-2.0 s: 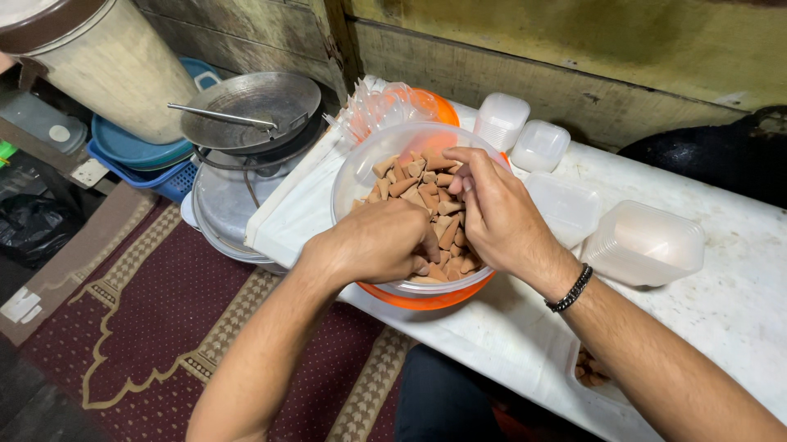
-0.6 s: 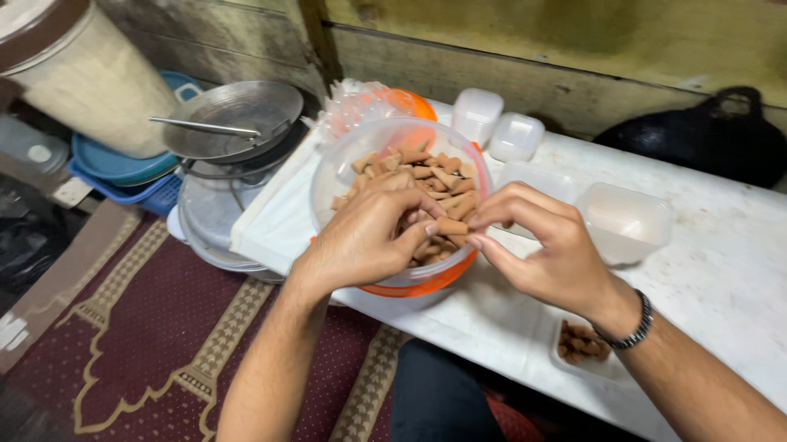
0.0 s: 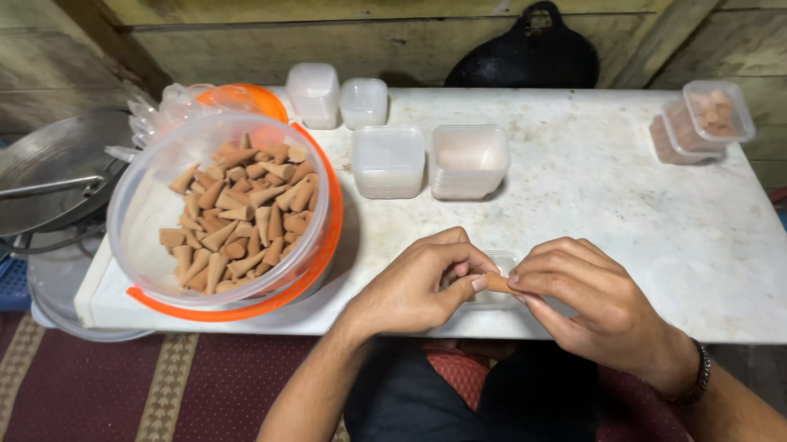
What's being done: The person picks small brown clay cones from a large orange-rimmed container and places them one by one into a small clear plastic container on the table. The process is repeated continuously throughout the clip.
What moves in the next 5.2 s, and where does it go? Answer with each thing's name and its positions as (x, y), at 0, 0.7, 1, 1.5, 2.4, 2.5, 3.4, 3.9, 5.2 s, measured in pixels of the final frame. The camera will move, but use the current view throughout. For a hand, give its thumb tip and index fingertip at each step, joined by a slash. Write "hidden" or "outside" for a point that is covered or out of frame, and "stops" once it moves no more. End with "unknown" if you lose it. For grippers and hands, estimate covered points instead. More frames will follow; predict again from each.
small brown clay cone: (496, 282) (496, 281) (491, 291) (483, 295) stops
left hand: (483, 282)/(497, 278) (478, 293)/(479, 245) (474, 325)/(458, 236) (461, 309)/(458, 236) (465, 308)/(458, 237) (465, 308)/(459, 237) (463, 310)/(459, 238) (454, 340)/(439, 240) (287, 248)/(278, 254)
right hand: (512, 291)/(516, 286) (514, 288)/(507, 282) (501, 288)/(505, 293) (488, 294)/(488, 294) (492, 295)/(489, 298) (491, 297)/(489, 299) (495, 295)/(489, 294) (489, 281)/(476, 272) (259, 148)/(218, 118)

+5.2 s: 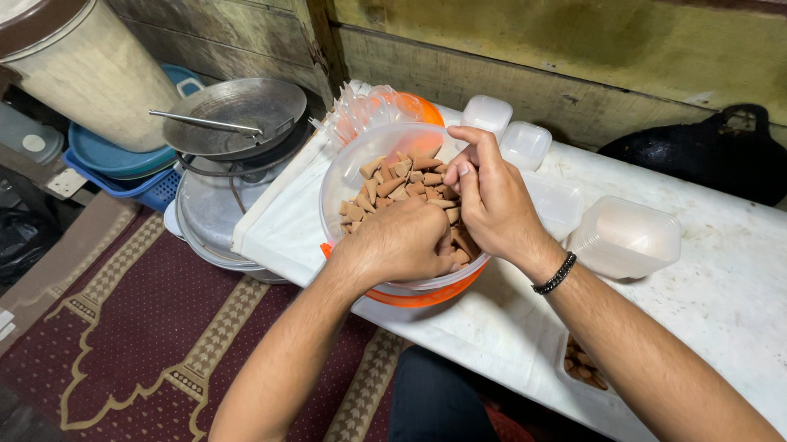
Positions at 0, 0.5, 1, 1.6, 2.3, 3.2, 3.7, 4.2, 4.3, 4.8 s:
small brown clay cone: hidden hidden (602, 312) (607, 357) (610, 387) (608, 384) (603, 383) (605, 384) (605, 385) (613, 385)
left hand: (450, 259)/(436, 260) (420, 234)/(414, 240) (574, 314)/(568, 305) (584, 407)/(597, 302) (583, 398)/(589, 306) stops
right hand: (469, 166)/(450, 131) (474, 173)/(462, 133) (600, 321)/(599, 307) (659, 390)/(646, 382) (620, 384)/(615, 386) (609, 385)/(618, 385) (603, 382)/(618, 388) (606, 384)/(615, 385) (604, 384)/(615, 386) (625, 389)/(617, 380)

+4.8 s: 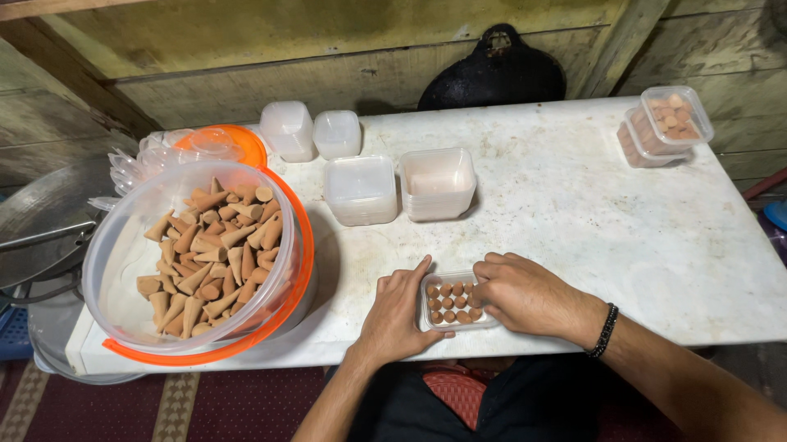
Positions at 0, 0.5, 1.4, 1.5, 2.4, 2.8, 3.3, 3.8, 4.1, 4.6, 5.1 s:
small tan clay cone: hidden hidden hidden hidden hidden (414, 295) (481, 294) (484, 291) (479, 285) stops
left hand: (454, 339)/(430, 258) (449, 341)/(427, 258) (153, 296)/(162, 267) (139, 280)/(147, 250) (225, 259)/(206, 249) (414, 308)/(415, 285) (472, 305)/(472, 239) (458, 300)/(450, 229) (455, 341)/(451, 255) stops
right hand: (487, 310)/(479, 307) (490, 302)/(484, 300) (235, 211)/(215, 200) (228, 197)/(199, 188) (310, 209)/(284, 184) (450, 282)/(437, 266) (496, 303)/(488, 305) (488, 297)/(483, 290) (486, 295)/(490, 294) stops

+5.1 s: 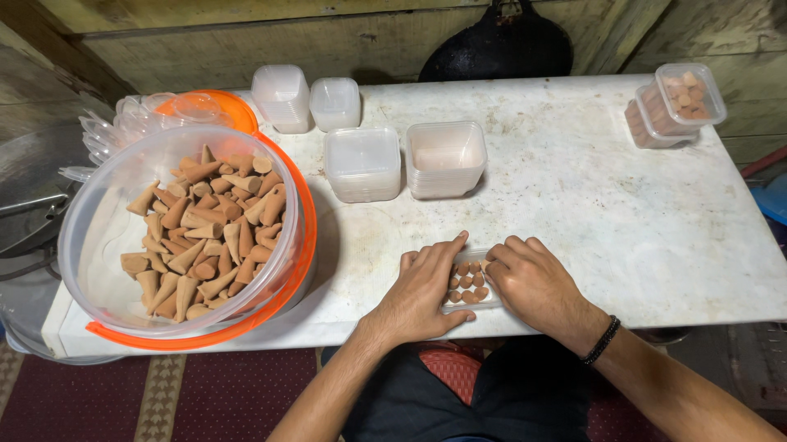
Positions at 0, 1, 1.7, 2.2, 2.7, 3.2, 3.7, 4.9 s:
left hand: (467, 318)/(463, 237) (465, 321)/(465, 236) (474, 299)/(472, 234) (237, 254)/(239, 230) (149, 244)/(150, 230) (187, 226)/(182, 213) (178, 231)/(172, 210) (477, 278)/(481, 271)
right hand: (492, 274)/(498, 276) (494, 274)/(498, 268) (492, 245)/(487, 239) (293, 221)/(282, 219) (218, 225)/(214, 219) (228, 236)/(232, 221) (223, 235)/(231, 222) (533, 293)/(534, 283)

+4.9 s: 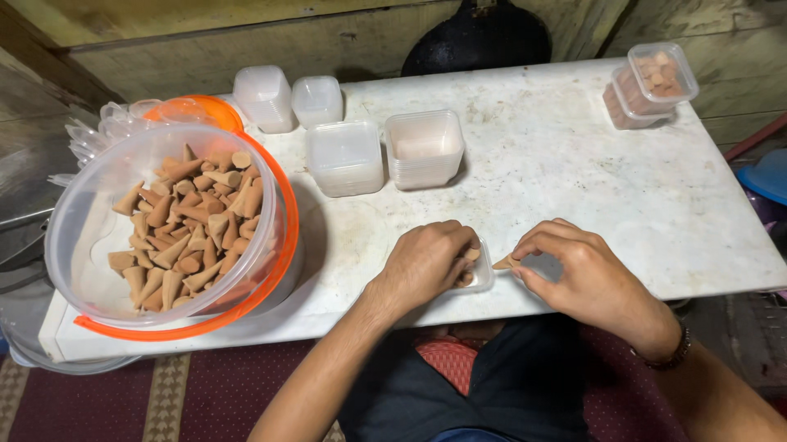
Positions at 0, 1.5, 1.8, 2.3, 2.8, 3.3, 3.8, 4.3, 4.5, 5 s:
small tan clay cone: (504, 263) (480, 269) stops
left hand: (462, 261)/(466, 253) (472, 263)/(470, 250) (468, 263)/(468, 251) (464, 256)/(466, 252) (463, 257)/(466, 257) (461, 256)/(466, 251) (448, 246)/(453, 238) (438, 252)/(438, 244) (430, 263)/(426, 252) (378, 274)/(375, 259)
right hand: (514, 271)/(515, 260) (488, 280)/(488, 274) (498, 276)/(494, 270) (497, 271)/(493, 264) (507, 280)/(492, 285) (510, 278)/(493, 280) (522, 264)/(504, 264) (515, 250)/(494, 246) (504, 246)/(482, 241) (474, 203)/(437, 208)

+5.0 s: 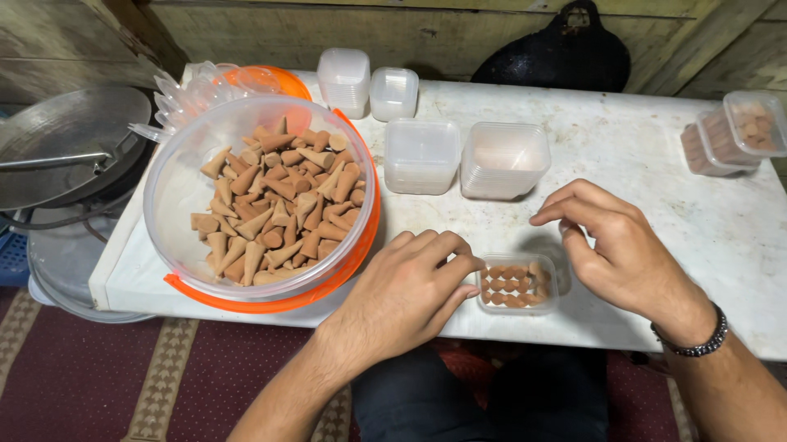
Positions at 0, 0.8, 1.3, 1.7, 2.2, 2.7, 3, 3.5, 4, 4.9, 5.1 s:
small tan clay cone: hidden hidden hidden hidden hidden (263, 175) (295, 135) (289, 138) (287, 137) (574, 254) (547, 267)
small tan clay cone: hidden hidden hidden hidden hidden hidden hidden hidden (274, 197) (506, 240) (489, 239)
left hand: (476, 284)/(472, 268) (224, 197)/(221, 182) (254, 189)/(259, 168) (258, 199)/(254, 184) (247, 210)/(256, 200) (243, 177)/(249, 162) (264, 202)/(270, 168) (286, 227)/(289, 212) (280, 208)/(275, 186) (492, 244)/(491, 238) (478, 244)/(474, 237)
right hand: (575, 228)/(533, 226) (289, 145)/(253, 140) (312, 152)/(257, 146) (314, 151)/(259, 148) (309, 156)/(259, 147) (285, 188)/(287, 158) (304, 145)/(310, 112) (302, 151)/(306, 112) (302, 155)/(309, 113) (587, 261)/(580, 233) (563, 277)/(555, 261)

